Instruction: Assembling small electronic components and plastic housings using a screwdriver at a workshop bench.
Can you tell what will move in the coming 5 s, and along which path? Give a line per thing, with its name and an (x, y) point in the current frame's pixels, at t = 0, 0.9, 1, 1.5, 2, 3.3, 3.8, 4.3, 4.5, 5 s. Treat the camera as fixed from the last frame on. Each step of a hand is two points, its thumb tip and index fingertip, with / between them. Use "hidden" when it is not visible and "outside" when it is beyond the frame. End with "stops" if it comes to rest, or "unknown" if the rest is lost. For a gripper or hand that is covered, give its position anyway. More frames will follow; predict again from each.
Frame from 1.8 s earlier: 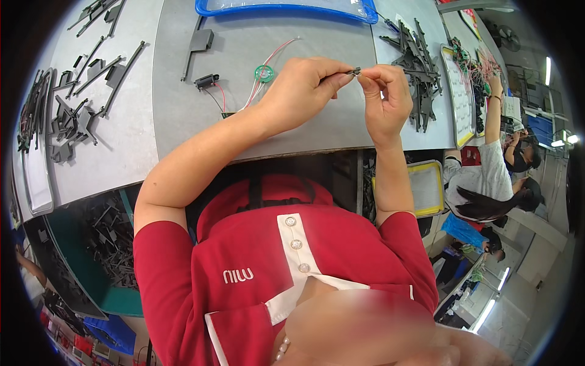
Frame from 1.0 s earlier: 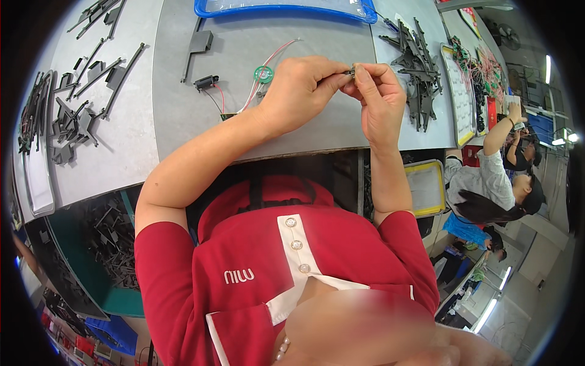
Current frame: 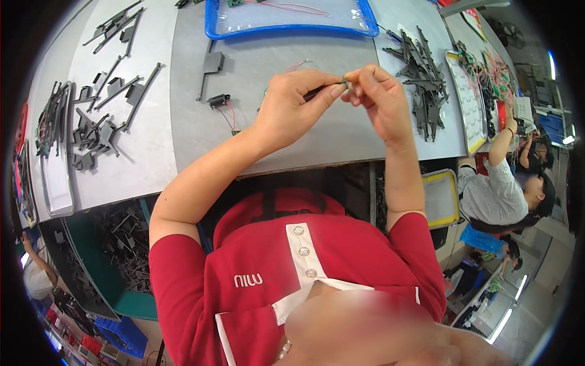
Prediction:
dark gray plastic rod housing with rectangular tab: (320, 89) (305, 99) (309, 98) (288, 92) (301, 96) (315, 96) (317, 105) (319, 110) stops
small blue-handled screwdriver: (390, 34) (390, 34) (391, 32) (396, 22) (337, 105) (373, 85) (384, 92) (360, 120) (357, 122) (341, 120)
left hand: (339, 90)/(342, 83) (314, 104)/(321, 95) (316, 103)/(323, 95) (307, 88)/(313, 80) (312, 99)/(315, 90) (323, 100)/(322, 85) (321, 96)/(325, 104) (320, 101)/(325, 106) (319, 104)/(323, 110) (317, 103)/(319, 100)
right hand: (366, 73)/(350, 81) (308, 44)/(299, 35) (368, 36)/(365, 26) (390, 30)/(386, 16) (340, 115)/(325, 83) (353, 74)/(342, 76) (357, 84)/(355, 74) (343, 107)/(334, 97) (346, 110)/(333, 99) (347, 109)/(330, 100)

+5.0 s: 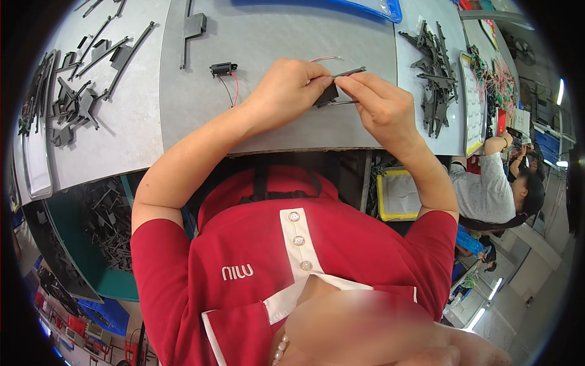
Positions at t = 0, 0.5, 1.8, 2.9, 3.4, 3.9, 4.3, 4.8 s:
dark gray plastic rod housing with rectangular tab: (327, 91) (328, 91) (326, 102) (326, 100) (328, 107) stops
small blue-handled screwdriver: (352, 102) (357, 91) (347, 95) (347, 97) (351, 101) (351, 100) (349, 99) (361, 93)
left hand: (329, 81)/(330, 78) (328, 81)/(331, 78) (323, 95)/(326, 92) (325, 100)/(329, 95) (329, 99)/(329, 97) (326, 95)/(330, 92) stops
right hand: (360, 92)/(345, 79) (360, 92)/(345, 72) (364, 102)/(346, 87) (361, 102)/(347, 89) (365, 105)/(346, 90) (372, 111)/(352, 93) (372, 109)/(350, 92) (365, 113)/(362, 110)

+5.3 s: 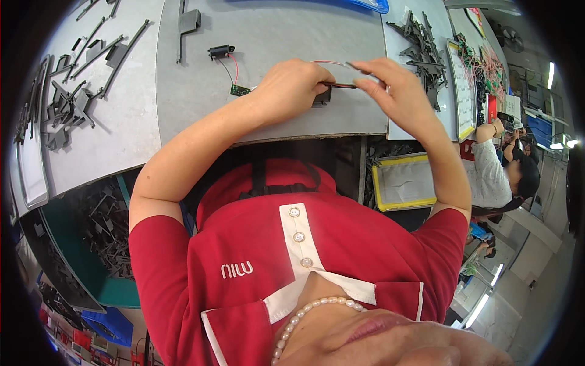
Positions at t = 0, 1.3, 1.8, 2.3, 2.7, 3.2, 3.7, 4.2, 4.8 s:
dark gray plastic rod housing with rectangular tab: (324, 91) (341, 76) (341, 74) (341, 78) (340, 81) (337, 81) (333, 85) (329, 86) (329, 90)
wired green circuit board with speaker and motor: (240, 90) (254, 79) (315, 64) (313, 72) (312, 76) (309, 79) (310, 74) (305, 72) (247, 79)
small blue-handled screwdriver: (366, 72) (398, 81) (402, 82) (401, 85) (401, 88) (398, 88) (392, 88) (384, 81) (375, 74)
left hand: (321, 86)/(328, 81) (333, 63)/(329, 61) (308, 75)/(311, 71) (302, 81)/(305, 70) (299, 84)/(301, 68) (295, 85)/(298, 77) (305, 88)/(305, 84) (298, 87)/(302, 81) (334, 81)/(332, 77)
right hand: (364, 80)/(358, 66) (382, 69)/(368, 65) (384, 72)/(374, 66) (384, 76)/(373, 70) (383, 78)/(372, 72) (379, 79)/(369, 72) (373, 81)/(363, 76) unknown

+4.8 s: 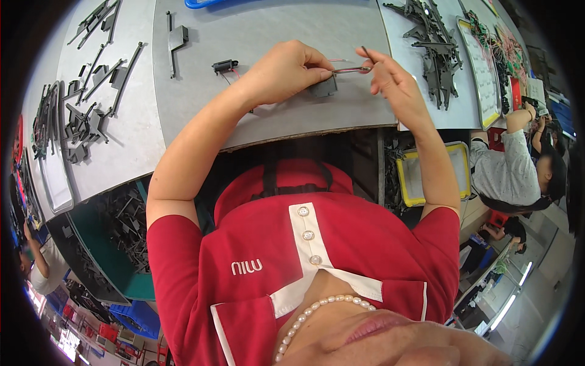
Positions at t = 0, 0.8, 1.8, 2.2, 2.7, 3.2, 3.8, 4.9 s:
dark gray plastic rod housing with rectangular tab: (325, 83) (324, 89) (325, 94) (336, 76) (352, 27) (351, 28) (376, 55) (321, 34)
wired green circuit board with speaker and motor: (236, 84) (231, 90) (231, 90) (231, 83) (317, 71) (316, 87) (315, 95) (324, 119)
small blue-handled screwdriver: (373, 60) (353, 82) (399, 81) (385, 38) (411, 57) (407, 66) (409, 94) (363, 94)
left hand: (329, 73)/(328, 70) (325, 79)/(327, 75) (320, 82)/(325, 80) (334, 69)/(336, 64) (329, 52)/(325, 41) (331, 58)/(331, 57) (339, 31)/(320, 20) (329, 71)/(334, 66)
right hand: (372, 66)/(359, 58) (361, 85)/(345, 76) (353, 100)/(352, 99) (382, 51)/(383, 34) (395, 49)/(393, 46) (395, 49)/(378, 54) (402, 81)/(388, 80) (350, 70)/(336, 67)

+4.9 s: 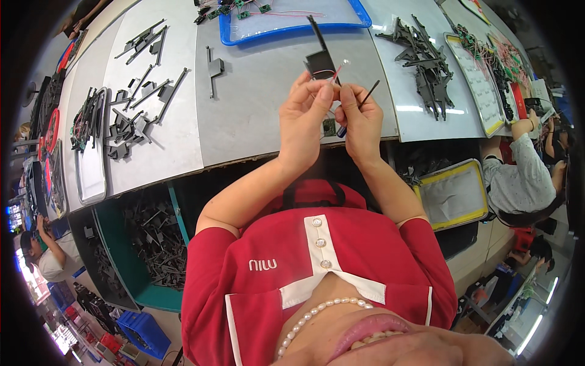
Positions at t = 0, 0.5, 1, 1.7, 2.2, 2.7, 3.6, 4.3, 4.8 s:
dark gray plastic rod housing with rectangular tab: (321, 62) (326, 69) (334, 107) (346, 114) (333, 123) (328, 126) (332, 108) (325, 128) (332, 108)
wired green circuit board with speaker and motor: (327, 126) (316, 127) (314, 147) (329, 144) (303, 139) (300, 136) (282, 107) (296, 140) (283, 108)
small blue-handled screwdriver: (359, 107) (384, 76) (372, 74) (406, 122) (400, 126) (396, 125) (396, 95) (385, 101) (386, 102)
left hand: (327, 88)/(332, 85) (329, 87)/(333, 82) (327, 85)/(333, 64) (355, 114)/(359, 113) (357, 102)/(366, 116) (354, 101)/(359, 120) (347, 105)/(349, 100) (351, 109)/(354, 120) (345, 107)/(350, 100)
right hand: (346, 89)/(336, 88) (363, 67)/(361, 57) (352, 77)/(353, 70) (377, 110)/(377, 102) (389, 98)/(375, 89) (385, 100)/(369, 91) (366, 100)/(361, 87) (362, 103)/(360, 97) (365, 96)/(360, 92)

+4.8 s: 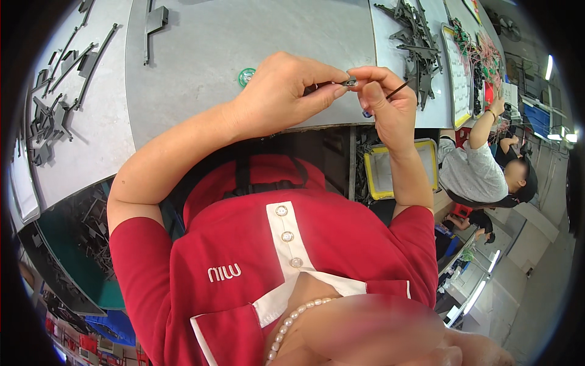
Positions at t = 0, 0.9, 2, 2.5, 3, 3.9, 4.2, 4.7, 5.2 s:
dark gray plastic rod housing with rectangular tab: (315, 88) (313, 77) (319, 76) (319, 80) (315, 73) stops
wired green circuit board with speaker and motor: (249, 81) (265, 138) (291, 119) stops
small blue-handled screwdriver: (388, 97) (365, 80) (365, 89) (392, 76) (390, 78) (387, 81) (381, 79) stops
left hand: (335, 91)/(340, 80) (332, 80)/(340, 68) (327, 85)/(336, 74) (339, 78)/(334, 75) (328, 72)/(330, 75) (332, 86)/(328, 87) stops
right hand: (364, 83)/(355, 74) (365, 89)/(349, 64) (362, 90)/(352, 65) (373, 61)/(361, 52) (375, 68)/(371, 48) (367, 95)/(346, 76) (374, 93)/(352, 74) stops

